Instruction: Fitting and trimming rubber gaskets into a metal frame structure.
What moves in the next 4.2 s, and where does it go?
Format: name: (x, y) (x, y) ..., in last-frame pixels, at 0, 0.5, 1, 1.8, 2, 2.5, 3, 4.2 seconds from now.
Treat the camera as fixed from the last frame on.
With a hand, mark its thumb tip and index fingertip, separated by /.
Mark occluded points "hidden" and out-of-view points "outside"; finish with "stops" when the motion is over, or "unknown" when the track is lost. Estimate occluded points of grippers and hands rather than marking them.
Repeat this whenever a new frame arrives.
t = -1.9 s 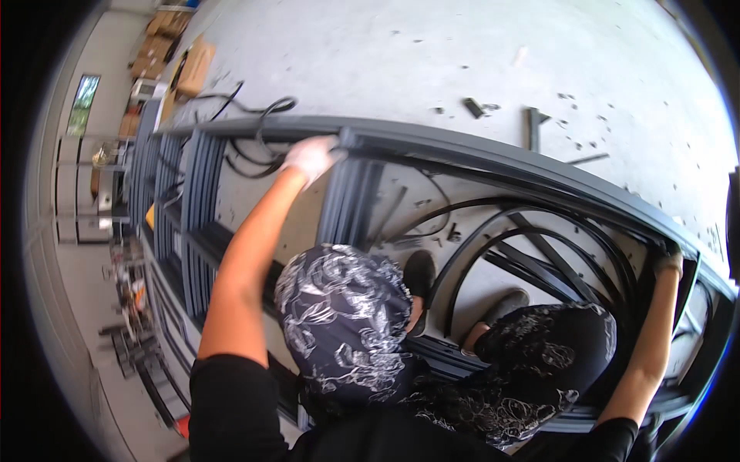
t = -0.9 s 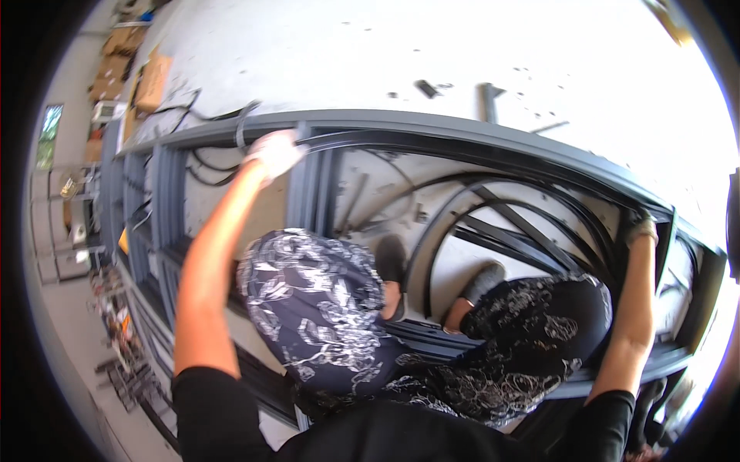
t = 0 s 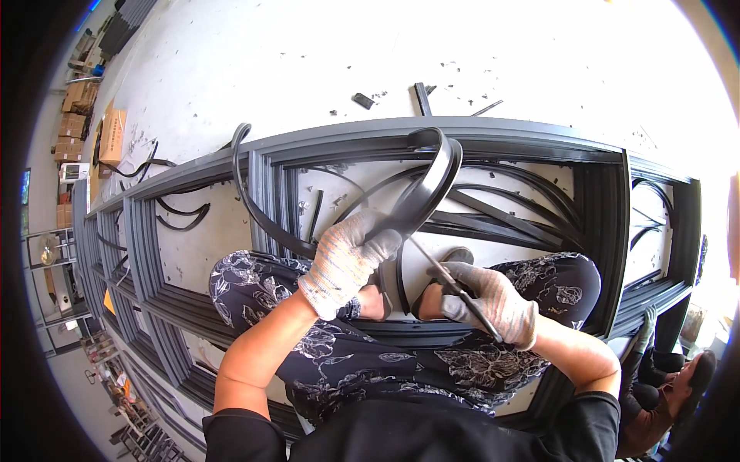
metal scissors: (449, 283) (425, 277) (427, 275) (428, 278) (422, 285) (414, 294) (422, 265) (428, 277)
long black rubber gasket strip: (240, 185) (270, 184) (273, 185) (277, 180) (279, 179) (267, 178) (255, 162) (282, 122)
cut black rubber gasket lengths: (445, 162) (434, 175) (433, 176) (423, 182) (394, 161) (398, 147) (474, 163) (492, 179)
left hand: (401, 240)/(395, 231) (388, 243)/(379, 229) (392, 250)/(390, 246) (395, 256)/(392, 259) (398, 270)/(395, 279) (381, 285)/(374, 286) (374, 223)/(365, 217) (398, 196)/(389, 184)
right hand: (440, 314)/(434, 279) (411, 302)/(409, 273) (417, 298)/(417, 279) (419, 301)/(422, 285) (411, 307)/(414, 288) (408, 313)/(408, 302) (416, 295)/(408, 276) (421, 306)/(408, 281)

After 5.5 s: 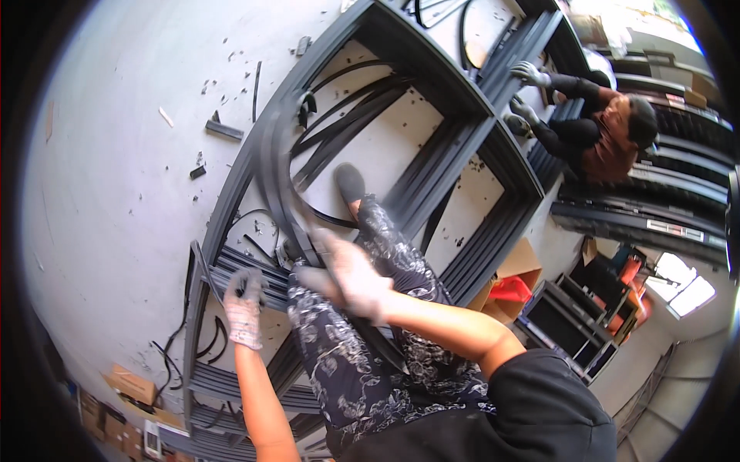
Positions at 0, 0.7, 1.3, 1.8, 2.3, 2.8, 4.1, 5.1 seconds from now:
metal scissors: hidden hidden hidden (321, 401) (355, 415) (417, 433) (263, 318) hidden
long black rubber gasket strip: (202, 263) (202, 263) (207, 313) (198, 367) (192, 347) (223, 393) (187, 419) (224, 413)
cut black rubber gasket lengths: (277, 185) (501, 280) (443, 221) stops
left hand: (253, 274)/(254, 276) (259, 334)/(253, 339) (263, 352)/(277, 352) (242, 461)/(249, 420) (241, 369)/(225, 364) (222, 401)/(214, 397) (221, 456)/(215, 449) (215, 443)/(216, 444)
right hand: (305, 278)/(308, 235) (526, 357)/(537, 346) (372, 348)/(376, 327) (308, 419)/(298, 389) outside/(233, 436) (360, 417)/(361, 378) (256, 315)/(257, 318) (239, 343)/(241, 341)

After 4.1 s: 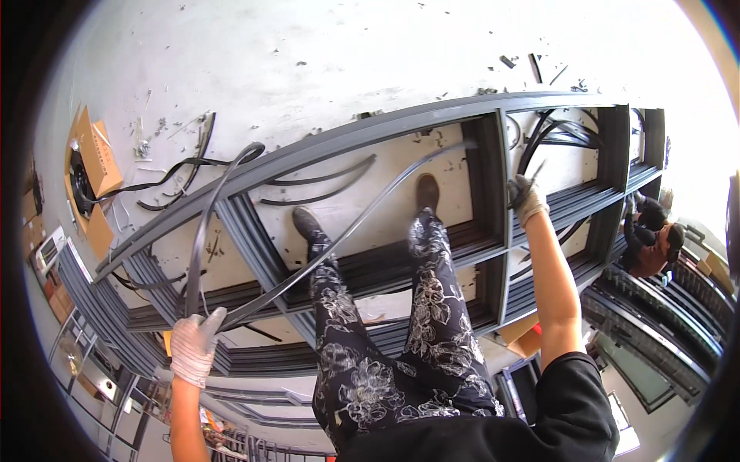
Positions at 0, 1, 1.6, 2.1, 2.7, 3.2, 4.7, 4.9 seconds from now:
metal scissors: (530, 185) hidden (435, 137) (454, 135) (473, 122) (466, 121) hidden hidden
long black rubber gasket strip: (206, 225) (255, 268) (267, 180) (267, 189) (293, 209) (268, 181) (192, 171) (188, 173)
left hand: (220, 337)/(223, 315) (190, 307)/(187, 310) (208, 221)/(204, 216) (209, 225)/(206, 211) (223, 262)/(217, 260) (199, 225)/(196, 217) (217, 204)/(208, 205) (217, 201)/(211, 205)
right hand: (514, 179)/(513, 182) (423, 194)/(424, 195) (420, 131)/(426, 131) (442, 126)/(444, 127) (461, 113)/(462, 114) (456, 105)/(453, 106) (463, 106)/(472, 97) (460, 104)/(469, 95)

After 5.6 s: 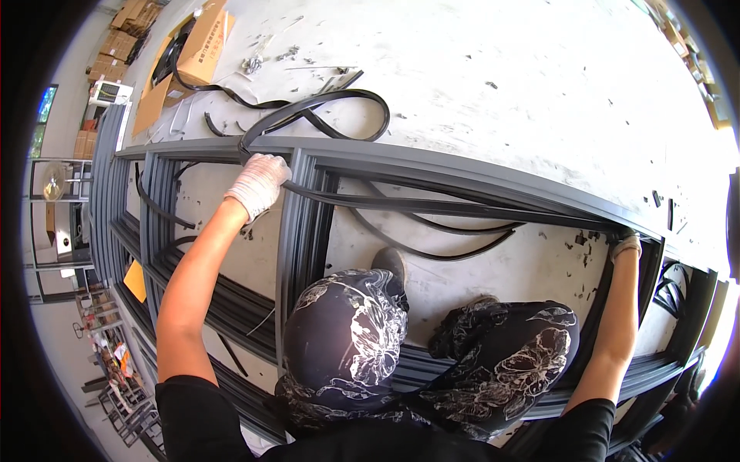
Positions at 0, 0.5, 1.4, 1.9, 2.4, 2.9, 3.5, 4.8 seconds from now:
metal scissors: hidden hidden hidden hidden (500, 332) (460, 304) (473, 289) (469, 300)
long black rubber gasket strip: (312, 194) (271, 110) (341, 86) (305, 100) (393, 165) (398, 175) (397, 161) (413, 172)
left hand: (277, 184)/(279, 181) (301, 155)/(288, 156) (279, 158)/(274, 151) (274, 174)/(264, 168) (448, 265)/(425, 285) (437, 272)/(429, 270) (444, 242)/(424, 244) (452, 276)/(434, 275)
right hand: (608, 220)/(616, 213) (611, 226)/(618, 219) (599, 238)/(604, 229) (608, 220)/(599, 219) (492, 372)/(488, 339) (440, 331)/(444, 309) (448, 304)/(452, 288) (445, 313)/(445, 299)

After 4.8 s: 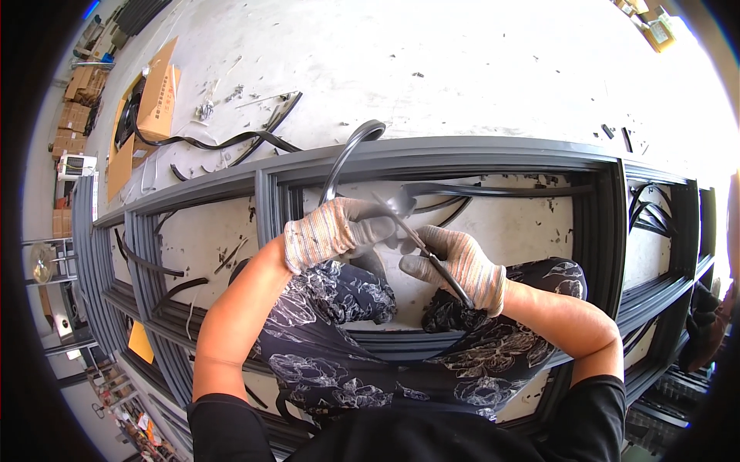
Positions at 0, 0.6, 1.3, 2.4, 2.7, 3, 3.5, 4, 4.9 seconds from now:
metal scissors: (423, 249) (419, 246) (417, 190) (607, 190) (511, 203) (532, 186) (670, 202) (542, 234) (534, 291)
long black rubber gasket strip: (345, 156) (350, 146) (286, 144) (318, 158) (346, 147) (382, 107) (459, 114) (382, 218) (271, 255)
cut black rubber gasket strip: hidden (492, 193) (467, 192) stops
left hand: (398, 230)/(390, 239) (403, 229)/(393, 243) (379, 116)/(399, 129) (533, 202)/(495, 265) (500, 228)/(468, 249) (453, 180)/(456, 162) (452, 123)/(441, 110) (359, 239)/(351, 201) (250, 269)/(250, 268)
right hand: (403, 263)/(404, 256) (404, 270)/(397, 246) (401, 213)/(418, 175) (607, 201)/(596, 187) (508, 218)/(498, 202) (514, 203)/(512, 191) (646, 238)/(643, 196) (548, 244)/(541, 242) (487, 239)/(485, 252)

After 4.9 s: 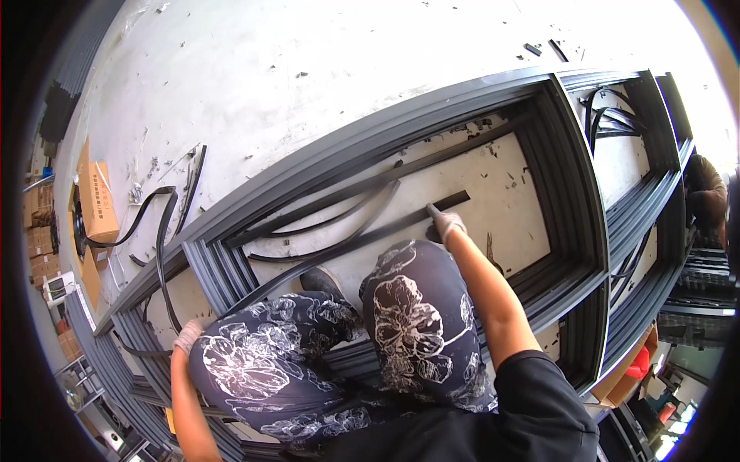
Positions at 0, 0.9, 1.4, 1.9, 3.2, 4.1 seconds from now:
long black rubber gasket strip: (225, 314) (223, 246) (155, 233) (154, 231) (261, 249) (226, 283)
left hand: (217, 332)/(218, 329) (200, 267)/(188, 269) (197, 250)/(188, 254) (188, 250)/(185, 251) (225, 299)/(233, 312) (342, 265)/(346, 269)
right hand: (433, 211)/(437, 224) (525, 94)/(522, 107) (505, 113)/(511, 97) (510, 110)/(514, 97) (487, 260)/(498, 252) (481, 252)/(487, 247)

